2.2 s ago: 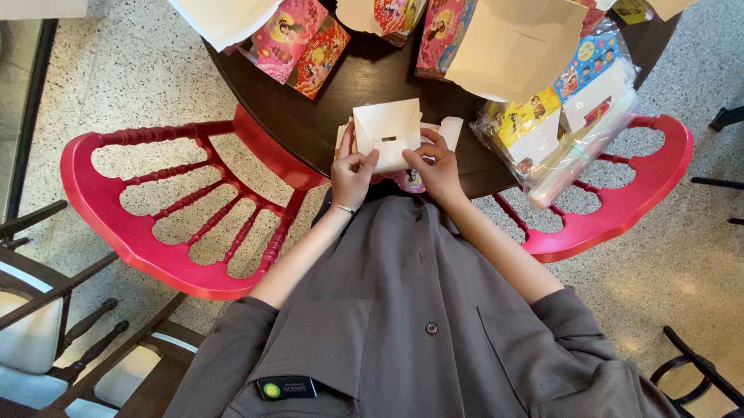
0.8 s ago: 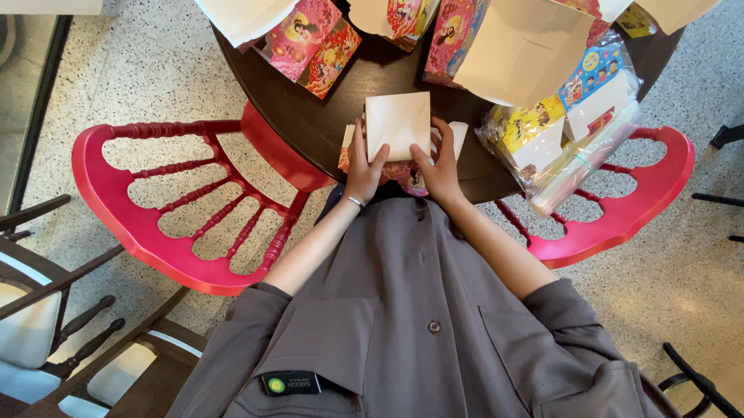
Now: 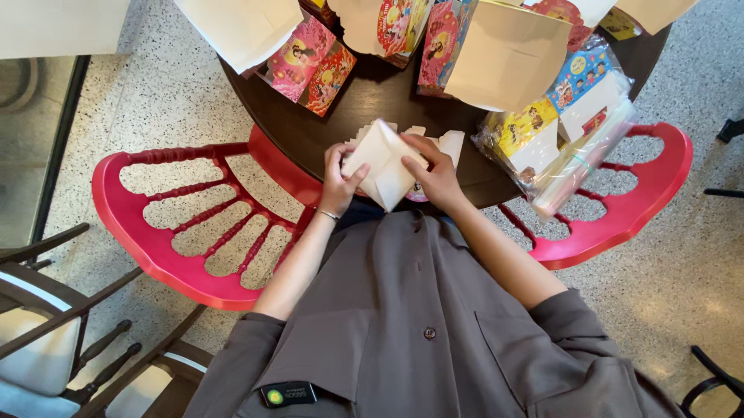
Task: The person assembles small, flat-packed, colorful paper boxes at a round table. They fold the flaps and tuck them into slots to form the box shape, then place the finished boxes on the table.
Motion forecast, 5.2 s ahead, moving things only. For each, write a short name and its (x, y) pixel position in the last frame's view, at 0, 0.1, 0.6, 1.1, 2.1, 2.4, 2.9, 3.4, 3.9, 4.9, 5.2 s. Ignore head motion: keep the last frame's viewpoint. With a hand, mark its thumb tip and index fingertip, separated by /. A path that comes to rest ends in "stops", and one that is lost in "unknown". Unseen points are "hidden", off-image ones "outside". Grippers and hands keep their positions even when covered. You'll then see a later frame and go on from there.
colorful cartoon paper box: (384, 165) (383, 184) (390, 189) (398, 197) (403, 182) (410, 191) (414, 191) outside outside outside outside
left hand: (369, 164)/(353, 144) (362, 165)/(351, 152) (379, 179)/(367, 146) (384, 178)/(381, 164) (382, 155)/(379, 154) (395, 173)/(392, 165) (373, 171)/(379, 141) (55, 37)/(85, 24) outside outside outside
right hand: (405, 161)/(403, 141) (397, 173)/(392, 160) (406, 173)/(420, 142) (417, 184)/(429, 149) (428, 174)/(428, 149) (427, 169)/(430, 145) (471, 203)/(469, 193) outside outside outside outside

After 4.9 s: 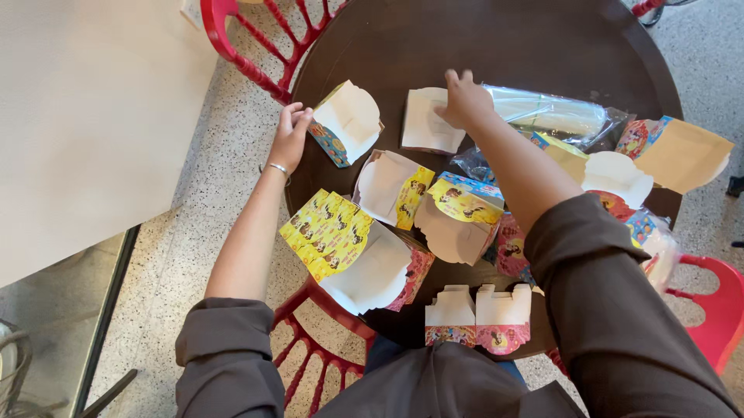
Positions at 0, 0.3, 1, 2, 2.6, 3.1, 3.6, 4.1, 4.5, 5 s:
pink and red cartoon paper box: (432, 118) (424, 123) (415, 90) hidden hidden hidden hidden hidden hidden hidden
pink, blue and yellow folding paper box: (477, 320) (477, 320) (477, 320) (477, 320) (472, 292) (492, 319) (471, 306) (489, 304) (477, 304) (480, 313)
left hand: (309, 111)/(301, 105) (328, 111)/(310, 100) (331, 125)/(314, 117) (406, 319)/(408, 316) (446, 317)/(448, 281) (467, 304)/(428, 273) (431, 292)/(427, 276) (470, 305)/(464, 281) (469, 292)/(466, 266) (457, 290)/(458, 278)
right hand: (441, 108)/(448, 77) (458, 109)/(451, 102) (449, 77)/(449, 78) (493, 323)/(489, 316) (496, 324)/(490, 300) (539, 318)/(527, 318) (523, 329)/(521, 317) (480, 312)/(499, 267) (478, 301)/(476, 257) (503, 290)/(490, 269)

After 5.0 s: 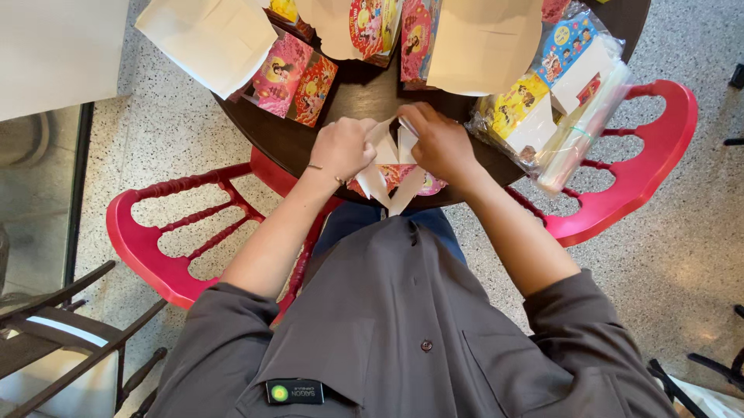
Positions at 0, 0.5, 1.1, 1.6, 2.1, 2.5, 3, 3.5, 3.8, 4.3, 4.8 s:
pink, blue and yellow folding paper box: (391, 166) (419, 185) (424, 182) (428, 187) (417, 203) (413, 181) (416, 162) (393, 197) (365, 215) (397, 176) (413, 179)
left hand: (369, 146)/(370, 133) (412, 197)/(384, 159) (403, 223)/(388, 185) (407, 223)/(399, 202) (389, 205)/(378, 208) (388, 187)/(372, 142) (422, 180)/(386, 136) (361, 193)/(377, 172) (348, 222)/(357, 211) (373, 165)/(366, 145) (387, 170)/(391, 157)
right hand: (418, 141)/(398, 112) (456, 177)/(451, 146) (458, 152)/(452, 136) (462, 166)/(459, 157) (451, 181)/(457, 176) (445, 205)/(449, 143) (419, 212)/(447, 159) (418, 188)/(425, 150) (399, 220)/(387, 215) (417, 176)/(402, 152) (446, 172)/(440, 157)

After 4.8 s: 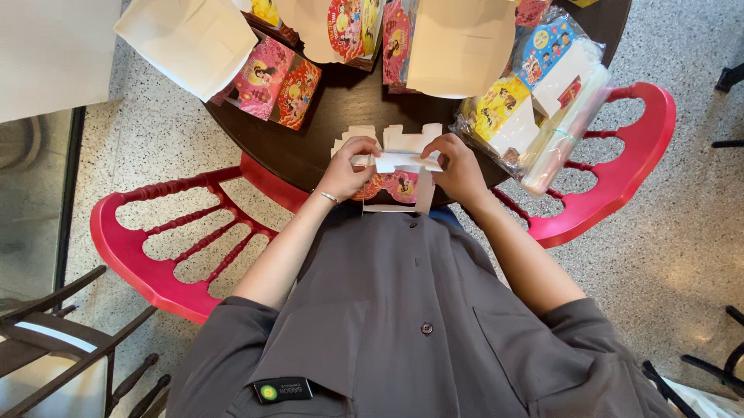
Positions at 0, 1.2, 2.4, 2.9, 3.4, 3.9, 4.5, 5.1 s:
pink, blue and yellow folding paper box: (399, 178) (392, 173) (384, 162) (382, 160) (384, 157) (379, 154) (380, 160) (383, 159)
left hand: (374, 169)/(377, 157) (350, 165)/(353, 142) (373, 169)/(346, 138) (361, 192)/(353, 164) (373, 177)/(363, 191) (368, 168)/(350, 165) (376, 173)/(344, 147) (378, 170)/(350, 144)
right hand: (432, 171)/(425, 156) (428, 156)/(428, 148) (404, 159)/(421, 168) (415, 194)/(413, 173) (399, 171)/(401, 182) (392, 164)/(406, 179) (394, 163)/(411, 141) (392, 163)/(411, 131)

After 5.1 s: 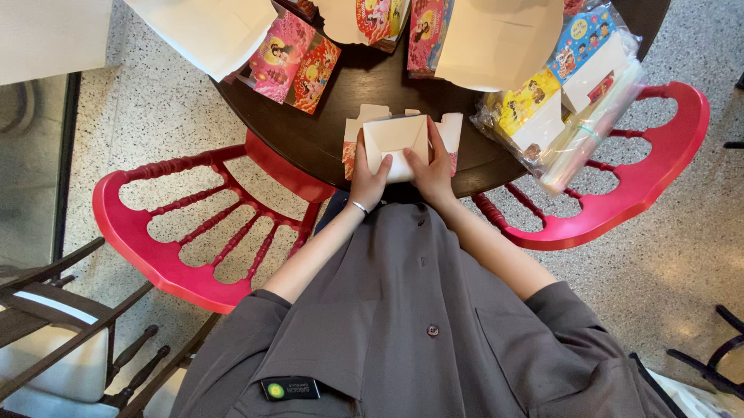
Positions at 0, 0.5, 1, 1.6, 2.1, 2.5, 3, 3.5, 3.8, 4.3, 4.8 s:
pink, blue and yellow folding paper box: (396, 146) (398, 145) (393, 152) (399, 151) outside hidden hidden hidden hidden hidden hidden
pink, blue and yellow folding paper box: (446, 135) (446, 135) (446, 135) (446, 135) (446, 135) (446, 135) (446, 135) (439, 176) (459, 205) (420, 216) (340, 185)
left hand: (391, 157)/(363, 128) (392, 158)/(360, 129) (391, 170)/(364, 134) (363, 178)/(313, 128) (191, 130)/(195, 106) (324, 162)/(327, 156) (382, 190)/(379, 123) (378, 181)/(380, 129) (376, 161)/(384, 147) (401, 195)/(387, 141) (364, 173)/(350, 146)
right hand: (407, 151)/(428, 118) (412, 157)/(431, 125) (409, 165)/(428, 132) (429, 173)/(421, 136) outside unknown

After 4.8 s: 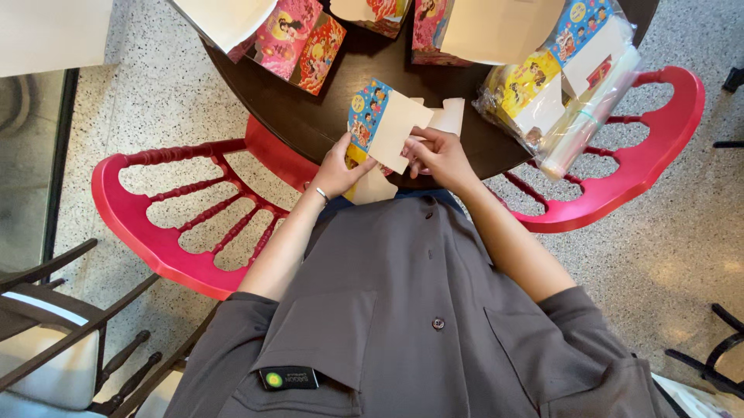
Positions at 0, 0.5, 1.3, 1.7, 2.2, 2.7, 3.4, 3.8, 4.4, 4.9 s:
pink, blue and yellow folding paper box: (379, 139) (371, 127) (386, 152) (390, 147) (398, 145) (393, 164) (394, 161) (381, 157) (380, 148) (385, 154)
left hand: (377, 161)/(363, 135) (363, 143)/(330, 104) (360, 154)/(376, 112) (363, 139)/(372, 126) (362, 153)/(382, 129) (398, 147)/(384, 129) (395, 143)/(397, 122) (395, 131)/(395, 122) (373, 112)/(374, 101) (365, 175)/(349, 139)
right hand: (411, 143)/(403, 135) (388, 149)/(392, 134) (404, 152)/(413, 88) (435, 137)/(408, 113) (431, 132)/(409, 121) (425, 161)/(399, 127) (421, 144)/(422, 113) (433, 138)/(426, 120) (401, 150)/(400, 117) (407, 144)/(399, 124)

